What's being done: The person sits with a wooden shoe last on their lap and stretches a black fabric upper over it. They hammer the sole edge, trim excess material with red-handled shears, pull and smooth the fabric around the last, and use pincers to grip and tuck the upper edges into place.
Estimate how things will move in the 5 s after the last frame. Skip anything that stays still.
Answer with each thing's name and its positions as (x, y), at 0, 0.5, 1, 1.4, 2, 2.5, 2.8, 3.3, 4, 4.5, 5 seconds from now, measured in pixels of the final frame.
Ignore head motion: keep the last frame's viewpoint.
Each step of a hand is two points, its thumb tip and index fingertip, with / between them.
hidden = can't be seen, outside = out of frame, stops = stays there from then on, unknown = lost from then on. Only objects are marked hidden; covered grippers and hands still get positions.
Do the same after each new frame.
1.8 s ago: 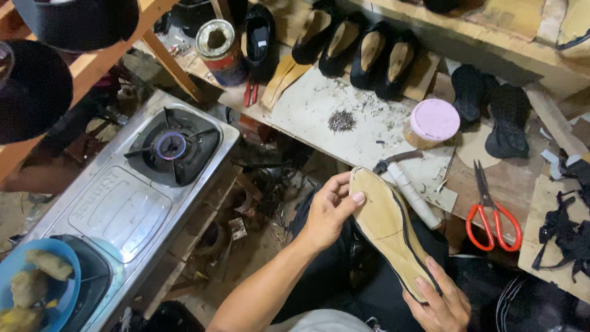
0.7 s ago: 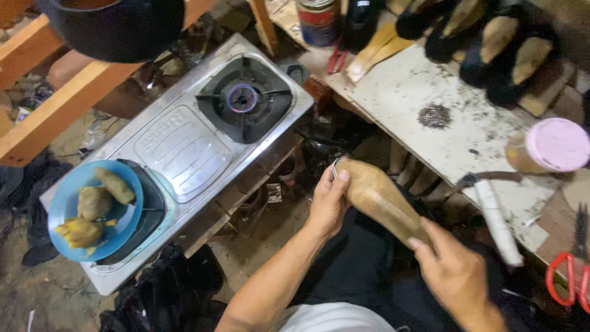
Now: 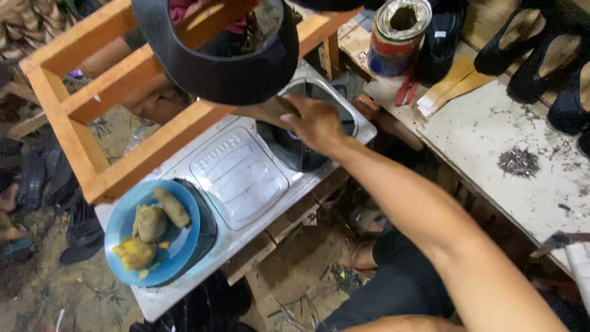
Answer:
wooden shoe last: (272, 111) (308, 111) (327, 126) (362, 173) (497, 326) outside outside outside outside outside outside
black fabric shoe upper: (327, 5) (327, 5) (327, 5) (327, 5) (327, 5) (371, 78) (389, 108) (316, 130) (456, 303) outside outside
right hand: (271, 110)/(276, 90) (328, 118)/(333, 104) (350, 133)/(357, 124) (401, 189)/(402, 171) outside outside outside outside outside outside outside

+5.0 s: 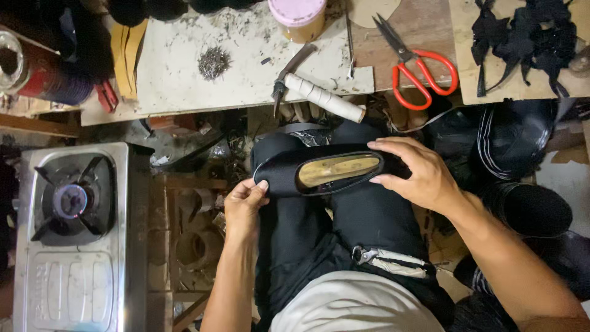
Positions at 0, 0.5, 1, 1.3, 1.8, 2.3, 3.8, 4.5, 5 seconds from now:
wooden shoe last: (334, 171) (330, 169) (328, 168) (329, 164) (322, 183) (316, 211) (321, 162) (312, 224) (311, 212)
black fabric shoe upper: (318, 172) (316, 171) (316, 170) (316, 166) (312, 174) (312, 196) (318, 177) (316, 217) (317, 209)
left hand: (265, 183)/(264, 180) (261, 183)/(259, 182) (259, 181)/(257, 182) (262, 177)/(259, 180) (246, 201)/(246, 202) (244, 222)/(245, 224) (278, 218)/(280, 219) (306, 205)/(306, 183) (301, 185)/(300, 169)
right hand: (377, 179)/(377, 150) (382, 170)/(373, 147) (380, 170)/(373, 145) (379, 167)/(376, 147) (375, 190)/(376, 149) (369, 210)/(364, 181) (305, 212)/(297, 200) (323, 209)/(321, 188) (388, 278)/(381, 247)

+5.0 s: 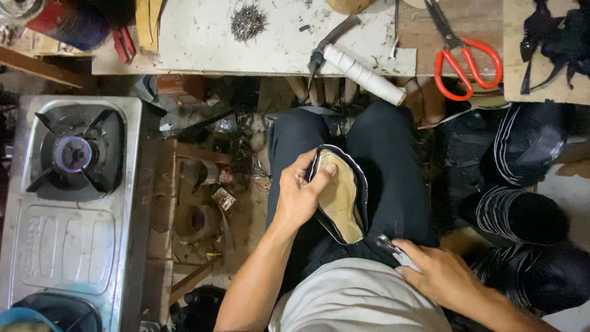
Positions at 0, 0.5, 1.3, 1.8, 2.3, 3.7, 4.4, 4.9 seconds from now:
wooden shoe last: (339, 196) (340, 196) (381, 222) (377, 215) (367, 212) (359, 207) (356, 211) (351, 211)
black fabric shoe upper: (341, 194) (342, 194) (378, 219) (374, 213) (368, 198) (359, 201) (356, 208) (351, 205)
pincers with white-wrapped handles: (401, 255) (485, 221) (432, 233) (428, 214) (402, 206) (391, 198) (388, 201) (378, 202)
left hand: (330, 167)/(329, 151) (334, 168)/(331, 153) (385, 226)/(386, 198) (384, 218)/(386, 189) (366, 198)/(380, 171) (359, 180)/(374, 160) (358, 177)/(364, 165) (341, 183)/(349, 159)
right hand: (400, 270)/(395, 240) (500, 242)/(467, 178) (439, 242)/(454, 253) (429, 232)/(443, 244) (396, 215)/(399, 202) (384, 207)/(386, 210) (383, 211)/(392, 215) (374, 208)/(378, 218)

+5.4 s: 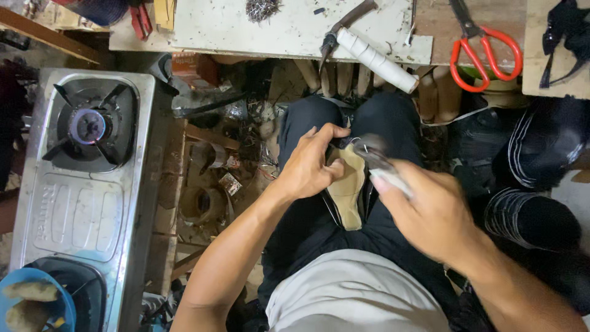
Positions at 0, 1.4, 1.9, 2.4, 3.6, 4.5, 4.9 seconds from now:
wooden shoe last: (347, 186) (367, 153) (358, 163) (403, 166) (374, 203) (363, 238) (364, 240)
black fabric shoe upper: (348, 183) (356, 161) (358, 180) (409, 194) (374, 199) (364, 201) (365, 204)
pincers with white-wrapped handles: (385, 171) (419, 231) stops
left hand: (339, 165)/(345, 133) (288, 140)/(305, 117) (318, 151)/(330, 145) (339, 191)/(340, 199) (376, 234)/(372, 160) (339, 201)/(347, 184) (332, 201)/(330, 199)
right hand: (381, 192)/(384, 182) (399, 207)/(409, 171) (377, 226)/(394, 188) (396, 219)/(444, 173) (383, 224)/(382, 162) (399, 203)/(395, 190) (402, 205)/(405, 199)

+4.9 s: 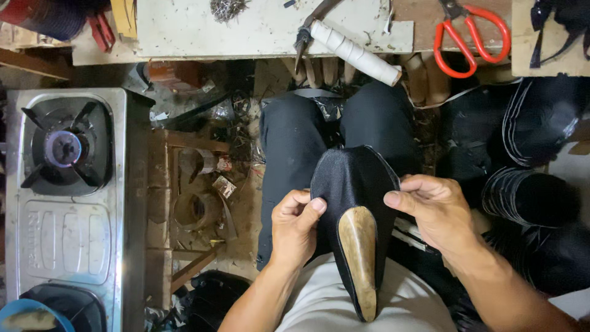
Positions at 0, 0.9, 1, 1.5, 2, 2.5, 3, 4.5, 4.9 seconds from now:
wooden shoe last: (357, 238) (357, 247) (367, 231) (353, 145) (341, 153) (334, 146) (346, 149) (365, 115) (340, 137)
black fabric shoe upper: (355, 201) (354, 213) (354, 202) (353, 145) (341, 151) (334, 144) (347, 147) (373, 112) (340, 132)
pincers with white-wrapped handles: (407, 233) (407, 233) (407, 233) (416, 227) (410, 157) (391, 142) (413, 156) (459, 194) (325, 203)
left hand: (321, 202)/(318, 199) (308, 201)/(383, 194) (323, 203)/(364, 174) (383, 165)/(375, 129) (377, 168)/(369, 141) (377, 161)/(370, 137) (377, 168)/(372, 142) (362, 131)/(345, 103) (294, 177)/(285, 153)
right hand: (393, 199)/(396, 193) (396, 195)/(386, 193) (391, 191)/(386, 184) (405, 241)/(410, 221) (403, 162)/(393, 157) (391, 146)/(396, 146) (405, 166)/(408, 163) (429, 180)/(412, 167) (332, 200)/(325, 199)

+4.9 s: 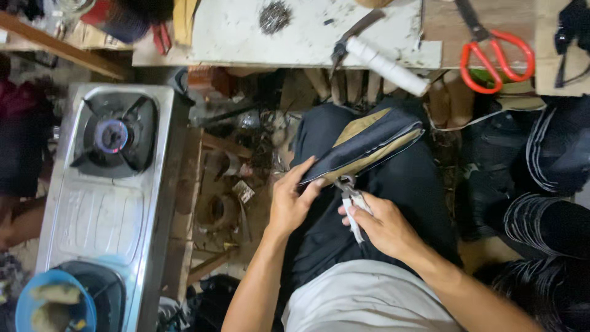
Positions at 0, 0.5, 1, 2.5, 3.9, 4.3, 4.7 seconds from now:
wooden shoe last: (367, 148) (367, 144) (363, 138) (356, 195) (413, 202) (415, 207) (415, 210)
black fabric shoe upper: (367, 143) (374, 150) (363, 135) (357, 192) (409, 200) (405, 205) (413, 206)
pincers with white-wrapped handles: (354, 203) (359, 210) (343, 181) (425, 188) (462, 184) (447, 180) (469, 186)
left hand: (319, 182)/(313, 159) (329, 199)/(326, 176) (319, 178)/(316, 155) (352, 176)/(341, 143) (417, 181)/(413, 145) (421, 183)/(421, 148) (432, 187)/(424, 153)
right hand: (355, 208)/(347, 207) (366, 223)/(362, 207) (345, 186)/(350, 177) (424, 195)/(412, 191) (460, 201)/(449, 189) (479, 203)/(450, 163) (475, 213)/(454, 186)

